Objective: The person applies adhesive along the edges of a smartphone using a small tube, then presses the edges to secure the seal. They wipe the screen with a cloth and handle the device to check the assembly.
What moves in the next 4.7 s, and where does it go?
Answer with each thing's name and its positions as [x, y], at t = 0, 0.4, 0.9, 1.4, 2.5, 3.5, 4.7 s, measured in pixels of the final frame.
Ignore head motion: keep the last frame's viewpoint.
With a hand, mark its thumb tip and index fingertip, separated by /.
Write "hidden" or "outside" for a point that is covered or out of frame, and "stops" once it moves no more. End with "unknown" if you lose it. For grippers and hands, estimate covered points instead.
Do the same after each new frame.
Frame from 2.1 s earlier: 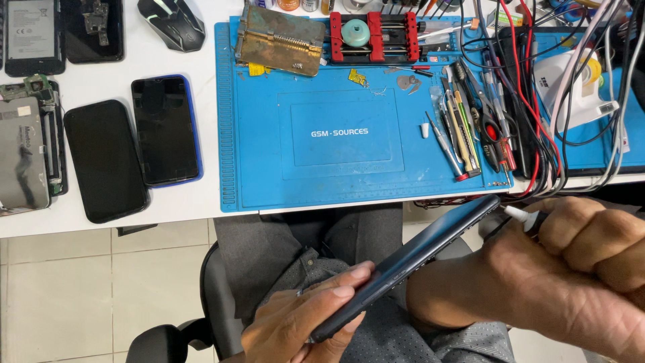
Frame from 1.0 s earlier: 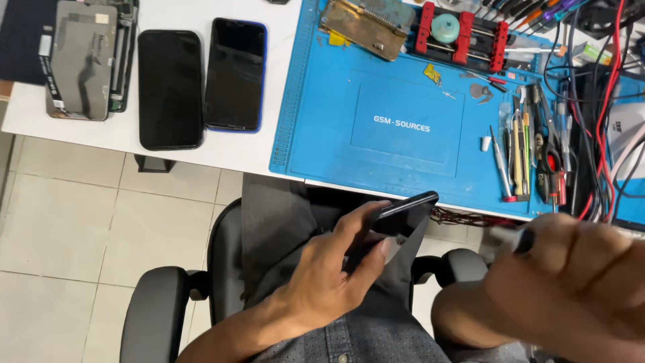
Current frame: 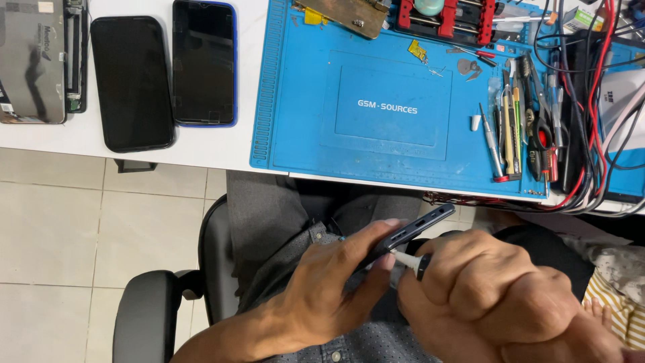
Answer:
dark blue-edged smartphone: [403, 235] [409, 237] [413, 240] [418, 243] [421, 252] [416, 251] [415, 254]
small adhesive tube with white nozzle: [422, 266] [429, 268] [437, 271] [449, 272] [458, 276] [473, 268] [491, 257]
left hand: [389, 268]/[389, 227] [390, 270]/[391, 229] [392, 273]/[393, 233] [396, 275]/[395, 237] [396, 281]/[396, 244] [393, 280]/[391, 245] [394, 282]/[388, 246]
right hand: [620, 353]/[510, 336] [575, 340]/[515, 334] [600, 353]/[525, 344] [622, 359]/[548, 343] [609, 357]/[558, 346] [627, 349]/[558, 345] outside/[570, 344]

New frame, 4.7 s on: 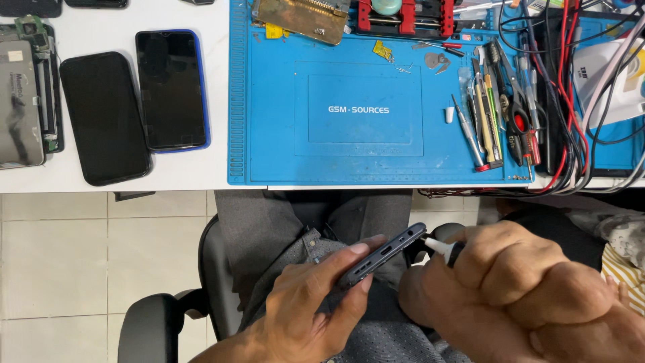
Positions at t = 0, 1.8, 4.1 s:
dark blue-edged smartphone: [383, 256] [338, 256] [367, 183]
small adhesive tube with white nozzle: [453, 253] [414, 256] [429, 253]
left hand: [366, 286]/[355, 252] [358, 271]/[325, 236] [336, 227]/[313, 209]
right hand: [582, 360]/[539, 334] [441, 300]/[534, 318] [440, 280]/[438, 298]

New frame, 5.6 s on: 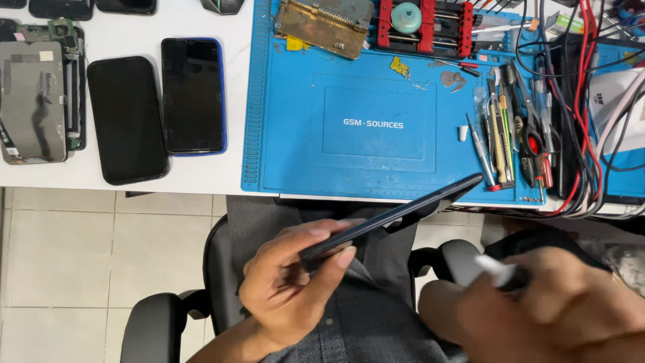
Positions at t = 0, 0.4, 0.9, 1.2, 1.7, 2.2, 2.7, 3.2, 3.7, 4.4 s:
dark blue-edged smartphone: [391, 218] [403, 209] [407, 214] [408, 217] [409, 220] [414, 224] [422, 227] [423, 229] [426, 234] [428, 240]
small adhesive tube with white nozzle: [510, 276] [380, 268] [377, 273] [385, 274] [394, 273] [408, 271] [417, 276] [412, 281] [429, 280] [447, 274]
left hand: [351, 261]/[325, 239] [370, 250]/[345, 232] [371, 254]/[352, 241] [371, 258]/[353, 244] [372, 263]/[353, 248] [378, 267]/[357, 253] [382, 271]/[360, 258] [383, 272]/[363, 259] [387, 276]/[363, 268] [386, 283]/[364, 272]
right hand: [514, 302]/[550, 315] [495, 338]/[478, 335] [525, 342]/[465, 334] [571, 354]/[476, 336] [567, 348]/[494, 337] outside/[515, 339] outside/[513, 344] outside/[501, 348] outside outside

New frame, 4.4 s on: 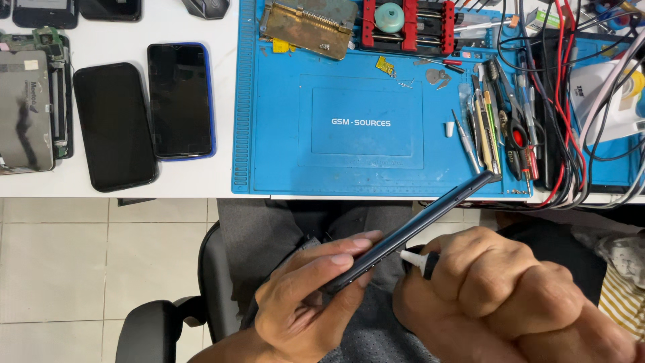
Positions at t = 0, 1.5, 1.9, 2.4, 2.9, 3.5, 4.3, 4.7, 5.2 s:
small adhesive tube with white nozzle: [429, 264] [465, 245] [472, 241] [484, 237] [496, 232] [507, 225] [519, 216] [525, 212] [530, 208]
left hand: [371, 277]/[346, 266] [376, 277]/[352, 270] [376, 282]/[351, 270] [376, 286]/[350, 271] [377, 287]/[353, 275] [373, 291]/[350, 277] [372, 292]/[348, 279] stops
right hand: [608, 354]/[546, 344] outside/[564, 322] outside/[566, 322] [644, 337]/[579, 318] [643, 322]/[582, 312] [639, 288]/[592, 299] outside/[607, 298] outside/[615, 292] outside/[622, 286]

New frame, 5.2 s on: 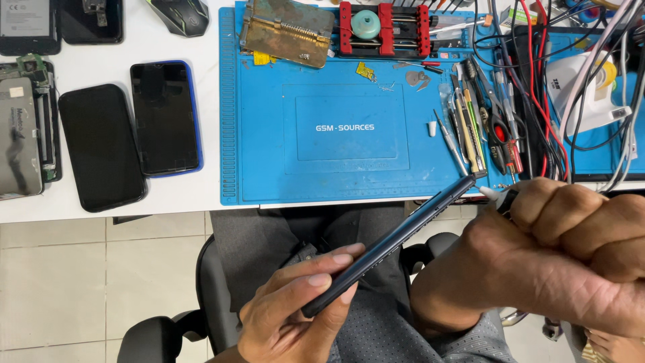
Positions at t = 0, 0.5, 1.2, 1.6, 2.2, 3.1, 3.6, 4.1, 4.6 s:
dark blue-edged smartphone: [390, 244] [372, 236] [330, 251] [352, 241] [354, 250] [358, 260] [361, 262] [361, 264] [362, 268]
small adhesive tube with white nozzle: [506, 202] [511, 195] [439, 190] [464, 231] [368, 267] [378, 273] [383, 277] [391, 276] [404, 275]
left hand: [355, 296]/[327, 285] [334, 284]/[301, 270] [320, 304]/[299, 226] [353, 266]/[344, 219] [356, 277]/[347, 237] [358, 281]/[350, 242] [360, 284]/[354, 245] [363, 285]/[351, 249] [365, 288]/[350, 252]
right hand: outside/[597, 273] outside/[593, 259] [379, 224]/[372, 204] [608, 304]/[572, 289] outside/[466, 329] outside/[482, 339] outside/[485, 355] outside/[497, 353] outside/[505, 360]

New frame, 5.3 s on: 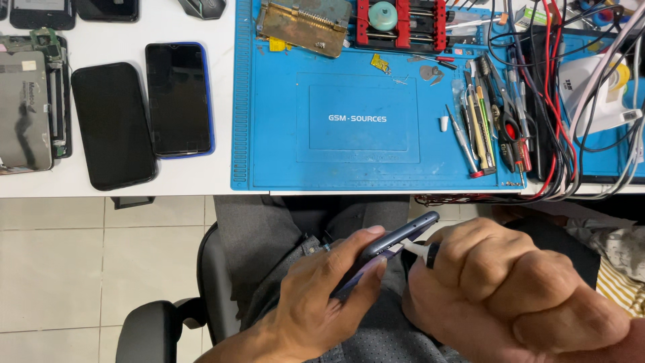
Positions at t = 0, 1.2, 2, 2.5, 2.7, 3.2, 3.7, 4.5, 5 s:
dark blue-edged smartphone: [381, 253] [384, 256] [383, 259] [380, 257] [379, 257] [377, 255] [340, 186] [347, 133] [347, 133]
small adhesive tube with white nozzle: [430, 254] [461, 243] [467, 243] [472, 238] [469, 237] [466, 236] [530, 213] [465, 128] [363, 171]
small white tube cap: [443, 123] [443, 123] [443, 123] [443, 123] [443, 123] [443, 123] [443, 123] [441, 115] [302, 136]
left hand: [384, 273]/[370, 235] [379, 276]/[362, 241] [377, 281]/[358, 245] [374, 280]/[354, 243] [373, 280]/[353, 243] [373, 277]/[351, 240] [344, 181]/[324, 150] [334, 135]/[327, 116] [304, 153]/[310, 141]
right hand: [584, 351]/[532, 344] outside/[574, 346] outside/[567, 327] outside/[572, 318] outside/[569, 316] outside/[568, 307] outside/[620, 263] [437, 128]/[439, 123] [330, 158]/[312, 121]

